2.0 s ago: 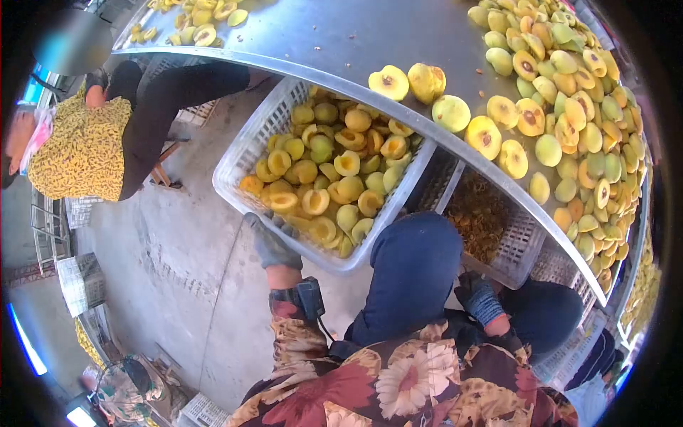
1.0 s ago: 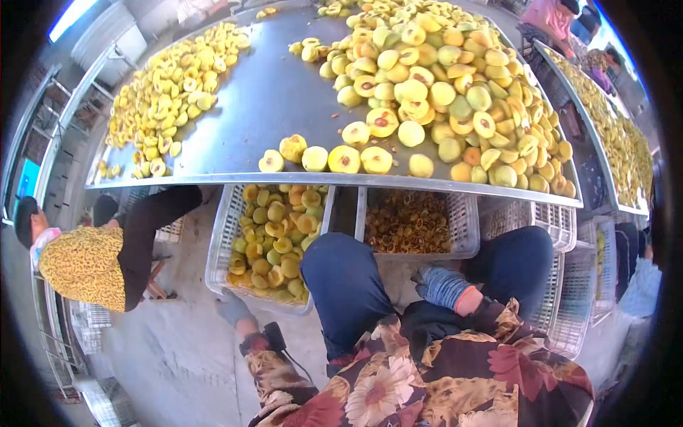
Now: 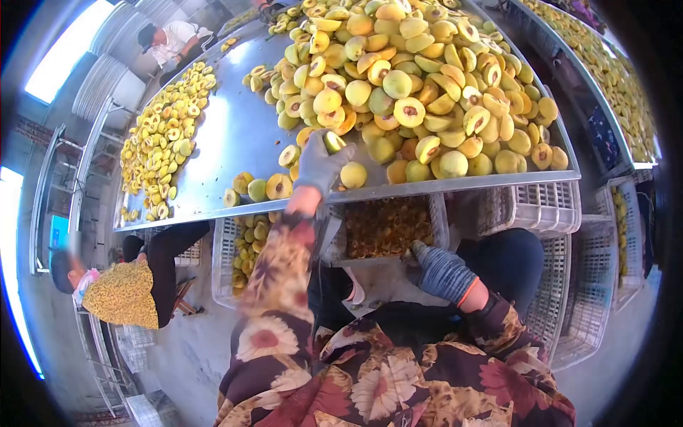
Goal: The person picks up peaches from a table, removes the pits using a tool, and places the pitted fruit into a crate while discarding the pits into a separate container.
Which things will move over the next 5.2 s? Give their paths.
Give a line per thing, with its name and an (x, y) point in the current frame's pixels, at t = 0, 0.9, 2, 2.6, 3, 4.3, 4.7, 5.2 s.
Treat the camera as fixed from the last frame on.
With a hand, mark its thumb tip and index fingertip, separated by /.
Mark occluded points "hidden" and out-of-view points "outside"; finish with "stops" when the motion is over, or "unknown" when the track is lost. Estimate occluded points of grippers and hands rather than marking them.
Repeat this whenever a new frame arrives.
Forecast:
metal pitting tool: (410, 256) (356, 262) (346, 281) (354, 264) (413, 240) (355, 238) (352, 239) (355, 233)
pale yellow peach half: (334, 142) (344, 253) (348, 260) (357, 226) (251, 237) hidden hidden hidden
yellow peach half: (353, 175) (353, 175) (353, 175) (353, 175) (353, 175) (333, 227) (338, 228) (341, 223)
left hand: (354, 150)/(335, 139) (315, 238)/(346, 235) (318, 234)/(355, 247) (322, 209)/(359, 207) (237, 222)/(244, 217) (338, 231)/(333, 211) (342, 226)/(342, 212) (311, 212)/(343, 207)
right hand: (407, 269)/(413, 253) (350, 276)/(363, 259) (354, 298)/(349, 303) (368, 279)/(365, 285) (412, 246)/(418, 236) (351, 254)/(362, 235) (349, 257)/(361, 237) (351, 252)/(360, 232)

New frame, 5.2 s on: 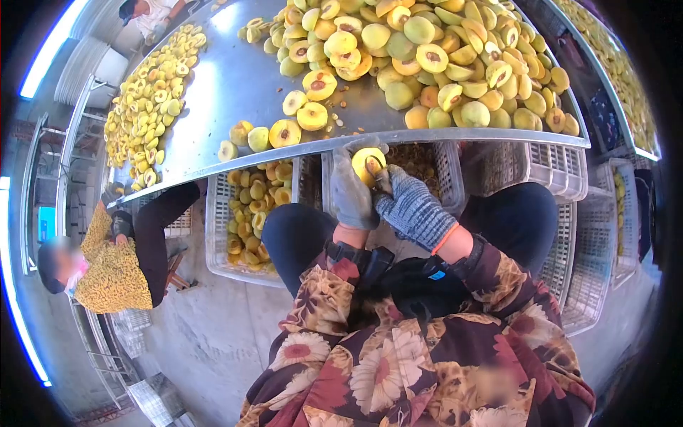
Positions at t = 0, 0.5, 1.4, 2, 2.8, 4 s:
metal pitting tool: (380, 178) (381, 189) (393, 187) (432, 192) (431, 191) (383, 181)
yellow peach half: (368, 164) (372, 169) (384, 167) (315, 162) hidden hidden
greenish peach half: (399, 95) (399, 95) (399, 95) (399, 95) (416, 119) (368, 171)
left hand: (338, 148)/(374, 144) (340, 142)/(381, 155) (358, 140)/(393, 156) (303, 149)/(309, 136) (419, 98)/(387, 85) (336, 143)/(376, 148)
right hand: (377, 200)/(385, 178) (378, 212)/(381, 193) (394, 211)/(390, 212) (427, 206)/(430, 194) (429, 208)/(434, 196) (384, 202)/(391, 172)

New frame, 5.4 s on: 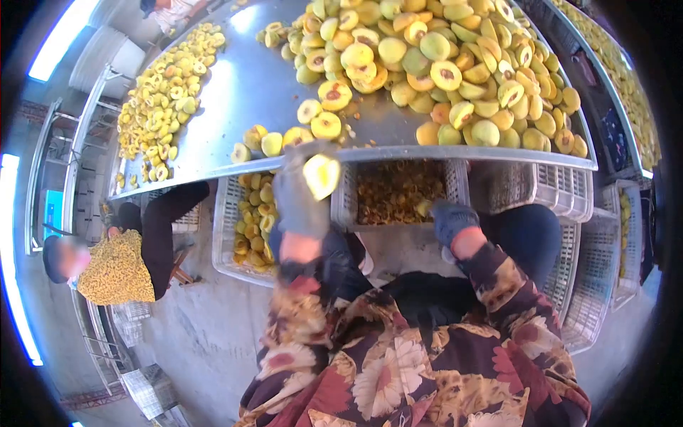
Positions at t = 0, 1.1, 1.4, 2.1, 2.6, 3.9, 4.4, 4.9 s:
metal pitting tool: (430, 209) (434, 210) (436, 201) (402, 185) (398, 193) (396, 201) stops
orange-yellow peach half: (428, 133) (405, 125) (404, 117) (382, 171) (386, 180) (385, 181) (389, 180) (391, 179)
left hand: (331, 156)/(321, 149) (410, 140)/(405, 111) (410, 129)/(399, 103) (382, 161)/(391, 148) (381, 164)/(390, 162) (362, 150)/(393, 166) (368, 148)/(395, 166) (368, 145)/(396, 165)
right hand: (430, 219)/(432, 210) (435, 220)/(437, 211) (434, 211)/(435, 204) (394, 200)/(405, 177) (394, 210)/(405, 180) (390, 220)/(392, 214) (390, 223)/(395, 218) (395, 220)/(398, 223)

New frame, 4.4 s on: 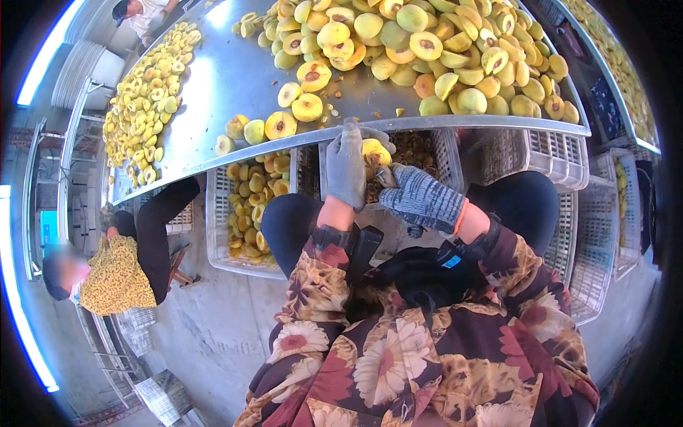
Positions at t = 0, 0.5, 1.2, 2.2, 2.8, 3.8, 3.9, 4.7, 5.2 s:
metal pitting tool: (384, 176) (387, 174) (389, 173) (413, 185) (423, 155) (388, 155) (393, 161) (376, 170) (373, 174)
large yellow peach half: (313, 76) (313, 76) (313, 76) (313, 76) (345, 85) (355, 148) (351, 149) (354, 162) (358, 158)
left hand: (349, 122)/(380, 139) (350, 119)/(381, 137) (357, 116)/(393, 136) (297, 81)/(284, 73) (344, 88)/(335, 75) (373, 154)/(354, 122) (370, 161)/(360, 132) (367, 148)/(369, 138) (318, 140)/(345, 135)
right hand: (380, 197)/(385, 192) (384, 193)/(388, 197) (404, 199)/(394, 202) (416, 196)/(418, 181) (417, 172)/(423, 158) (372, 165)/(376, 160) (383, 179)/(391, 159) (368, 188)/(374, 173) (367, 194)/(373, 177)

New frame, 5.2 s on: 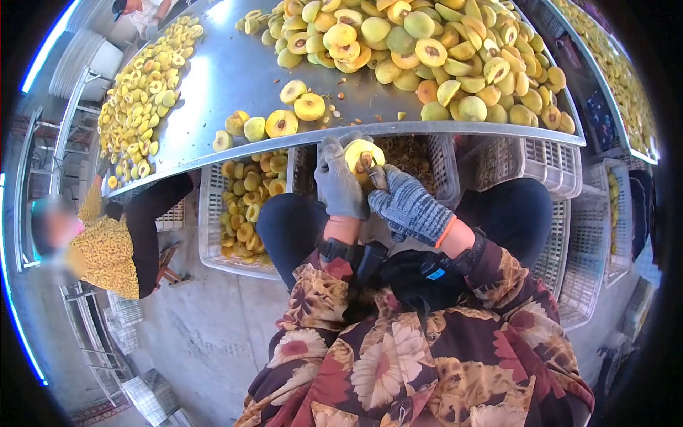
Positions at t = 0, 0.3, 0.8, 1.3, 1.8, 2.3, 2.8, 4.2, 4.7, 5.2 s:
metal pitting tool: (376, 175) (377, 178) (375, 184) (379, 180) (379, 165) (433, 172) (418, 182) (372, 162) (370, 168) (367, 171)
large yellow peach half: (363, 158) (363, 163) (366, 162) (368, 153) (345, 147) (302, 148) (217, 204) stops
yellow peach half: (341, 35) (341, 35) (341, 35) (341, 35) (341, 35) (341, 35) (341, 35) (356, 145) stops
left hand: (323, 138)/(349, 136) (322, 142)/(362, 138) (335, 134)/(357, 138) (335, 124)/(369, 126) (298, 130)/(333, 123) (318, 145)/(307, 129) (339, 51)/(309, 34) (335, 128)/(355, 125) (323, 131)/(349, 127) (323, 127)/(344, 131)
right hand: (369, 194)/(375, 178) (370, 194)/(377, 182) (377, 219)/(374, 205) (395, 203)/(388, 209) (380, 184)/(385, 161) (434, 186)/(436, 172) (418, 198)/(422, 186) (372, 187)/(381, 156) (365, 190)/(371, 168) (363, 193)/(371, 173)

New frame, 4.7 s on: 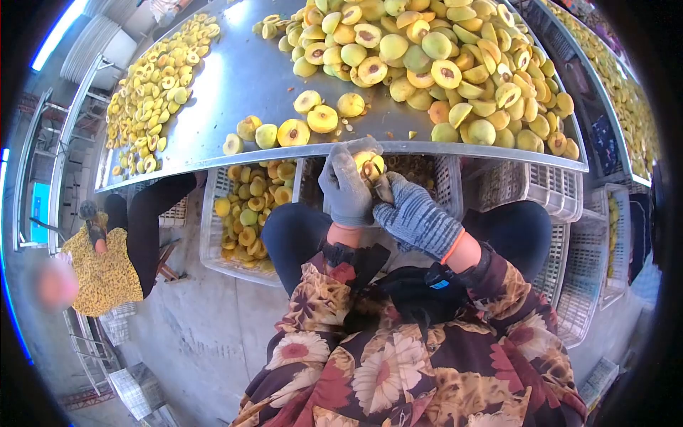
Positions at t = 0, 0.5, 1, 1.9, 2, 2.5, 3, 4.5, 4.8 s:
metal pitting tool: (381, 186) (377, 188) (378, 193) (388, 197) (394, 196) (402, 201) (431, 183) (401, 242) (410, 236)
yellow peach half: (369, 165) (368, 167) (370, 171) (389, 175) (390, 173) (400, 178) (361, 167) hidden hidden
left hand: (339, 147)/(364, 145) (339, 142)/(358, 147) (347, 145)/(372, 155) (372, 140)/(399, 161) (369, 141)/(400, 159) (379, 145)/(410, 159) (321, 142)/(366, 142) (226, 196)/(217, 198) (243, 186)/(237, 185)
right hand: (375, 207)/(381, 186) (372, 209)/(381, 190) (372, 214)/(373, 213) (403, 217)/(391, 223) (408, 225)/(397, 230) (414, 216)/(407, 225) (418, 204)/(418, 193) (408, 253)/(414, 243) (412, 249)/(419, 241)

